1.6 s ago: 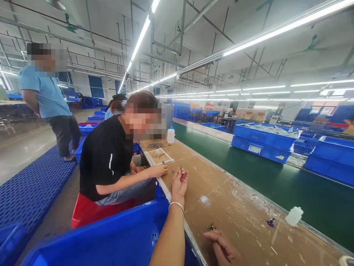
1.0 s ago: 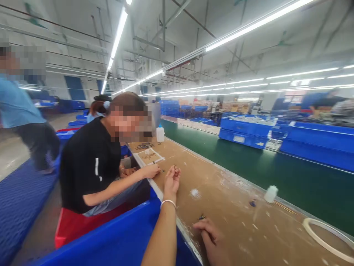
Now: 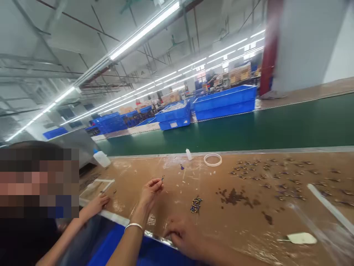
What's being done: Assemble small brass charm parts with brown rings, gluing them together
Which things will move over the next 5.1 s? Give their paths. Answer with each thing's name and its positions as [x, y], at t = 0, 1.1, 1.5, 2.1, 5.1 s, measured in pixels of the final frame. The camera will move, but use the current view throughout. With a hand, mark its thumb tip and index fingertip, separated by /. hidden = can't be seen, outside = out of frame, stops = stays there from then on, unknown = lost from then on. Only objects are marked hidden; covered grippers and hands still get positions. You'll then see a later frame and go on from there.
small brass and blue charm: [162, 179] [122, 200] [128, 201] [126, 202] [202, 164]
left hand: [163, 182]/[160, 180] [122, 204]/[118, 205] [123, 204]/[122, 204] [122, 204]/[121, 205] [209, 165]/[206, 165]
right hand: [173, 235]/[162, 243] [117, 200]/[120, 200] [122, 201]/[125, 199] [125, 202]/[122, 199] [161, 236]/[161, 229]

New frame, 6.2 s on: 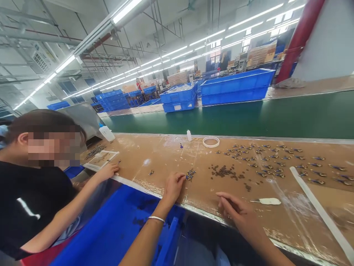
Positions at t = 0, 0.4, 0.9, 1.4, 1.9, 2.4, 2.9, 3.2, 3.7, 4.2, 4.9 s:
small brass and blue charm: hidden hidden hidden hidden hidden hidden hidden [187, 167] [246, 182] outside outside
thin glue applicator stick: hidden hidden hidden hidden hidden hidden hidden hidden [288, 211] outside outside
left hand: [184, 176]/[186, 176] [185, 174]/[187, 176] [207, 176]/[208, 178] [210, 185]/[210, 187] [206, 199]/[211, 193] [187, 175]/[189, 173] [187, 172]/[189, 173] [188, 168]/[191, 171] [250, 185]/[243, 181] outside/[353, 197] outside
right hand: [220, 197]/[214, 195] [220, 198]/[213, 197] [223, 197]/[214, 195] [239, 191]/[230, 187] [238, 191]/[232, 189] [236, 193]/[230, 189] [236, 192]/[228, 190] [235, 192]/[226, 190] [296, 223]/[285, 214] outside outside

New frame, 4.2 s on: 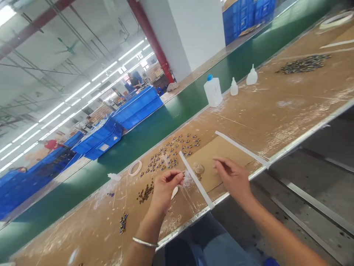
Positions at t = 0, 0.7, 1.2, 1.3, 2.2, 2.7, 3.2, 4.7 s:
small brass and blue charm: [183, 173] [192, 166] [198, 160] [198, 160] [131, 231] [137, 240] [139, 237] [139, 239]
thin glue applicator stick: [213, 159] [214, 157] [214, 157] [214, 157] [205, 177] [147, 224] [149, 223] [146, 225]
left hand: [185, 174]/[183, 175] [194, 164]/[191, 166] [194, 159]/[197, 161] [195, 159]/[197, 162] [132, 230]/[132, 232] [135, 239]/[138, 243] [139, 234]/[140, 240] [138, 240]/[138, 242]
right hand: [218, 162]/[213, 160] [219, 161]/[211, 159] [219, 161]/[211, 159] [219, 161]/[211, 158] [204, 184]/[201, 178] [152, 226]/[146, 226] [154, 224]/[149, 225] [152, 227]/[145, 230]

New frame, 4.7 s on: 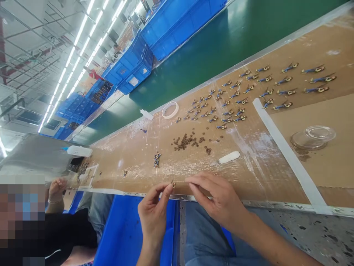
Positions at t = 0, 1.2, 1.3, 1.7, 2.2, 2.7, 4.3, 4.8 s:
small brass and blue charm: [173, 184] [170, 194] [169, 191] [167, 184] [171, 194] [177, 197] [183, 130] [183, 130]
thin glue applicator stick: [186, 180] [185, 187] [188, 185] [187, 184] [172, 199] [172, 204] [194, 171] [196, 173]
small brown ring: [175, 184] [167, 195] [167, 192] [165, 184] [167, 201] [172, 203] hidden hidden
left hand: [172, 186]/[171, 186] [163, 199]/[165, 199] [161, 195]/[164, 194] [160, 191]/[163, 186] [167, 199]/[166, 194] [172, 204]/[170, 199] unknown
right hand: [194, 185]/[185, 185] [193, 191]/[185, 192] [196, 188]/[188, 189] [196, 190]/[188, 190] [182, 204]/[171, 204] [177, 205]/[169, 208] [202, 176]/[195, 173] [202, 177]/[196, 174]

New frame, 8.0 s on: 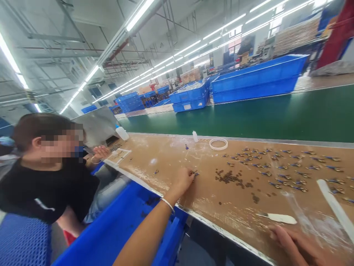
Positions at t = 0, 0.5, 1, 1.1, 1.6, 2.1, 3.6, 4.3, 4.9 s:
small brass and blue charm: hidden [198, 173] [214, 177] [234, 182] [349, 216] outside [274, 243] [241, 239] [240, 239]
thin glue applicator stick: hidden hidden hidden hidden outside outside outside [267, 213] [255, 228]
left hand: [193, 176]/[194, 177] [194, 175]/[197, 176] [217, 172]/[214, 174] [237, 180]/[231, 181] outside/[335, 212] outside [281, 250]/[258, 230] [247, 244]/[235, 234] [245, 244]/[236, 236]

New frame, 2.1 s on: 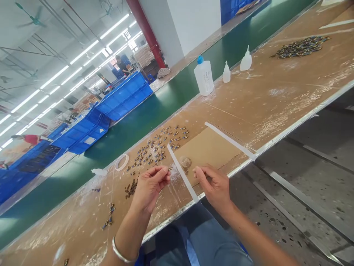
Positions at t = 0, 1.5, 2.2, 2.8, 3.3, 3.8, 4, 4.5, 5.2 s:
small brass and blue charm: [170, 169] [152, 227] [147, 245] stops
thin glue applicator stick: [194, 170] [180, 183] [155, 201] [148, 225] [149, 241] stops
left hand: [170, 168]/[168, 169] [151, 230]/[146, 226] [147, 246]/[146, 244] stops
right hand: [198, 169]/[195, 177] [180, 186]/[179, 189] [157, 201]/[160, 201] [151, 234]/[151, 223] [151, 241]/[157, 244] [151, 239]/[157, 244] [151, 240]/[158, 246] [152, 236]/[158, 243] [153, 238]/[161, 246]

